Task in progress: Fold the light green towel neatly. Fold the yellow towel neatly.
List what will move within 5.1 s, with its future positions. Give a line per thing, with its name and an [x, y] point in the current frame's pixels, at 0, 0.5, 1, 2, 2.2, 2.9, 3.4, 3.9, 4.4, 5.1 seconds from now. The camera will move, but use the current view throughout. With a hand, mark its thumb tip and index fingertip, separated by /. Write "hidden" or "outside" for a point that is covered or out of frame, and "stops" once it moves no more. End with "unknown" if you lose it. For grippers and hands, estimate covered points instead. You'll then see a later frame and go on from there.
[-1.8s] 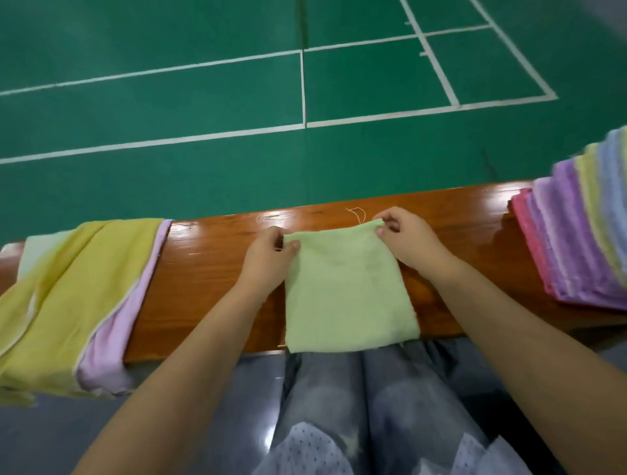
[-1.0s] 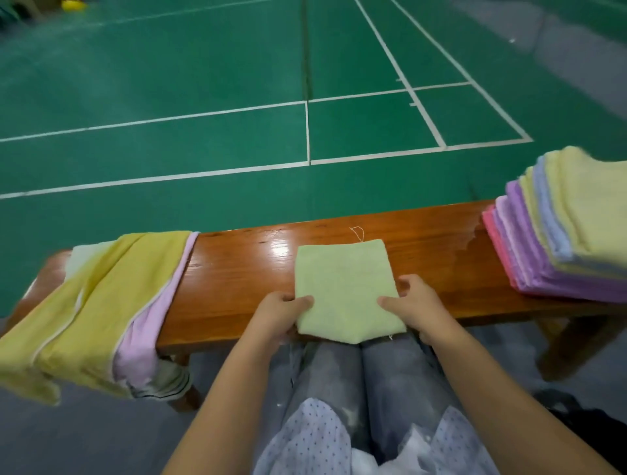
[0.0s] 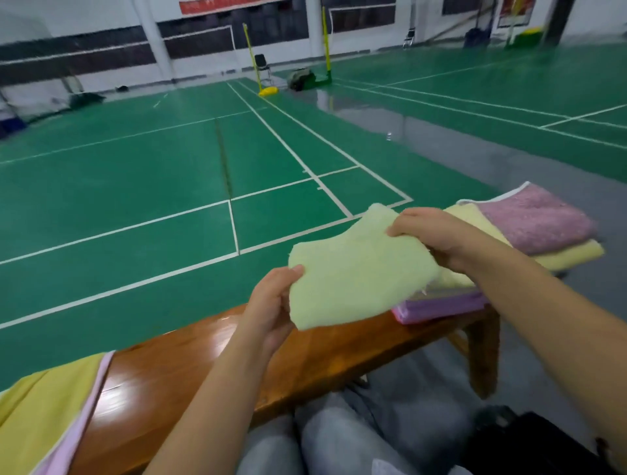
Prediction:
light green towel: [360, 272] [511, 175] [550, 179] [527, 200] hidden hidden hidden hidden hidden hidden
yellow towel with white trim: [41, 416] [41, 416] [41, 416] [41, 416] [41, 416] outside outside [34, 402] [138, 324] [236, 351]
left hand: [312, 270]/[308, 275] [445, 196]/[422, 158] [499, 192]/[482, 157] [310, 242]/[309, 233] [218, 315]/[215, 306] outside outside outside [24, 229]/[31, 238] [239, 386]/[228, 380]
right hand: [388, 234]/[392, 232] [529, 153]/[522, 163] [563, 163]/[556, 174] [351, 216]/[350, 196] [268, 288]/[272, 273] [122, 407]/[126, 396] [77, 396]/[85, 361] [54, 298]/[50, 289] [207, 234]/[208, 235] [279, 346]/[282, 336]

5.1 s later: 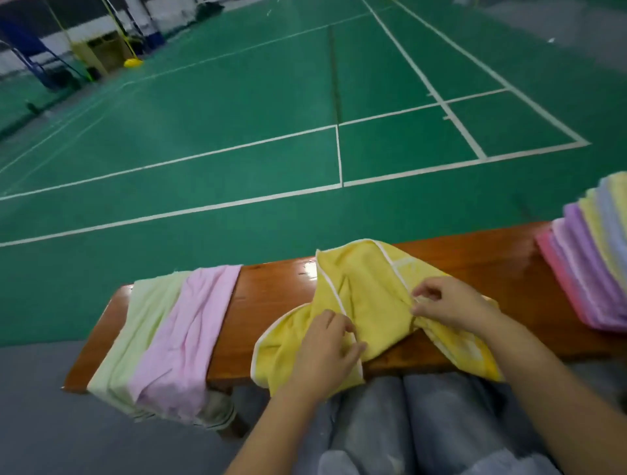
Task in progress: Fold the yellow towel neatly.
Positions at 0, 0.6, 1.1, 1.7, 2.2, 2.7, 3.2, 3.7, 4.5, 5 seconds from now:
yellow towel with white trim: [367, 309] [364, 315] [357, 345] [368, 337] [371, 331] [374, 323] [381, 315] [364, 228] [350, 182] [372, 261]
left hand: [363, 343]/[350, 332] [341, 327]/[337, 327] [352, 284]/[354, 285] [336, 276]/[341, 279] [361, 283]/[361, 286] [314, 246]/[303, 239] [298, 250]/[299, 249] [207, 154]/[216, 141] [184, 122]/[189, 121] [217, 171]/[224, 175]
right hand: [409, 310]/[412, 300] [424, 293]/[425, 292] [374, 290]/[365, 278] [355, 303]/[350, 277] [371, 294]/[369, 272] [405, 287]/[404, 283] [428, 275]/[420, 273] [482, 109]/[475, 97] [532, 8]/[510, 26] [499, 84]/[479, 93]

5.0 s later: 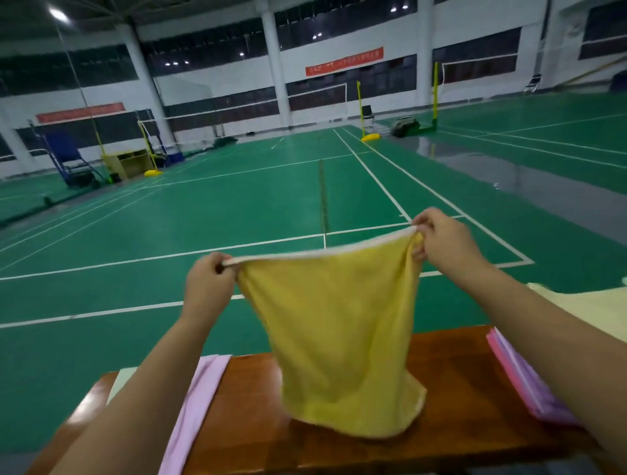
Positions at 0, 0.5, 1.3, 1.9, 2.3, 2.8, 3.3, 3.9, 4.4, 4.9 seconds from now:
yellow towel with white trim: [341, 331] [327, 277] [345, 383] [328, 303] [329, 300] [347, 378] [347, 414] [341, 409] [344, 405] [350, 380]
left hand: [235, 269]/[240, 272] [231, 253]/[234, 253] [250, 422]/[255, 420] [229, 277]/[239, 277] [189, 228]/[201, 233] [271, 284]/[269, 289] [333, 333]/[339, 339] [328, 345]/[337, 333] [306, 358]/[271, 314] [304, 316]/[295, 306]
right hand: [421, 227]/[411, 231] [426, 212]/[410, 212] [442, 401]/[440, 394] [425, 253]/[426, 253] [458, 191]/[448, 195] [381, 262]/[382, 263] [339, 327]/[336, 312] [329, 338]/[330, 310] [346, 330]/[333, 319] [380, 280]/[367, 272]

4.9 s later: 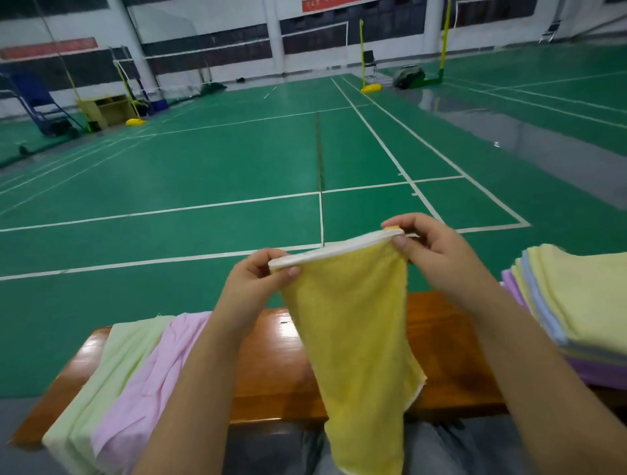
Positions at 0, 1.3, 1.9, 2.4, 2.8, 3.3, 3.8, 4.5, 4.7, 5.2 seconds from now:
yellow towel with white trim: [358, 343] [359, 255] [372, 401] [368, 374] [362, 369] [361, 367] [364, 388] [559, 310] outside outside
left hand: [307, 274]/[297, 264] [312, 260]/[295, 257] [341, 468]/[330, 451] [322, 341]/[324, 334] [317, 324]/[318, 323] [308, 328]/[301, 328] [328, 373]/[326, 388] [499, 294]/[496, 296] [568, 271]/[560, 276] [587, 280]/[551, 274]
right hand: [393, 236]/[380, 227] [422, 228]/[413, 213] [446, 439]/[431, 429] [410, 329]/[400, 321] [386, 315]/[382, 310] [396, 321]/[406, 307] [394, 375]/[398, 384] [618, 279]/[625, 287] outside outside

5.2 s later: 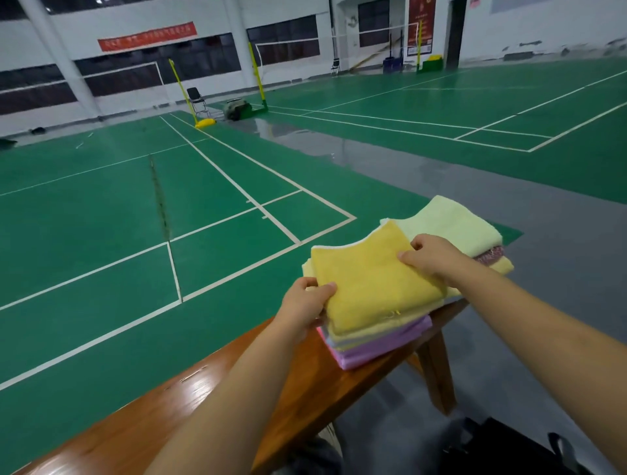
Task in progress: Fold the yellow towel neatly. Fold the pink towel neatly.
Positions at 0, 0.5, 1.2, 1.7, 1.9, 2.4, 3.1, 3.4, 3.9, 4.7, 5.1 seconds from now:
yellow towel with white trim: [375, 279] [369, 277] [367, 266] stops
pink towel: outside outside outside outside outside outside outside [232, 428] [210, 422] [173, 457] [125, 420]
left hand: [335, 282]/[320, 282] [333, 293]/[313, 293] [289, 299]/[269, 297] outside outside outside outside [198, 445]/[209, 407] [126, 444]/[147, 437] outside outside
right hand: [399, 250]/[410, 245] [378, 247]/[386, 230] [311, 262]/[317, 230] outside outside outside outside [228, 430]/[228, 440] [225, 375]/[221, 376] [255, 362]/[253, 361] [235, 316]/[228, 312]

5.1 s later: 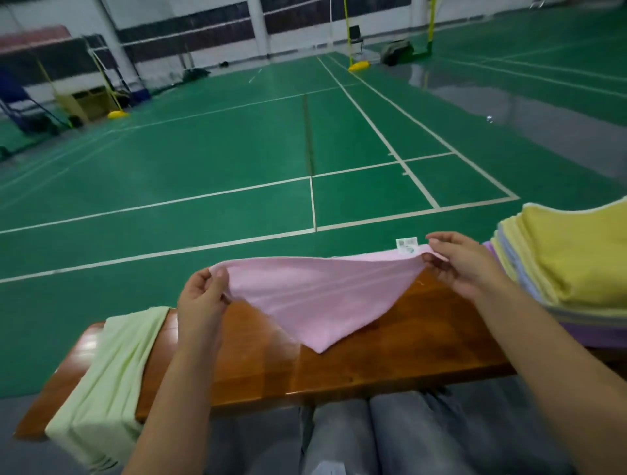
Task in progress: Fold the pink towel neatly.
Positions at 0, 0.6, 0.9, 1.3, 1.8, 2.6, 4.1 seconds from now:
pink towel: [321, 292] [291, 173] [309, 145] [338, 285] [360, 405] [364, 449] [346, 357]
left hand: [221, 270]/[225, 270] [132, 81]/[133, 86] [77, 0]/[78, 7] [209, 231]/[211, 240] [206, 351]/[209, 362] [207, 356]/[209, 372] [263, 307]/[264, 317]
right hand: [430, 243]/[427, 237] [418, 25]/[409, 54] outside [421, 206]/[410, 214] [464, 322]/[447, 322] [464, 309]/[451, 317] [403, 295]/[412, 309]

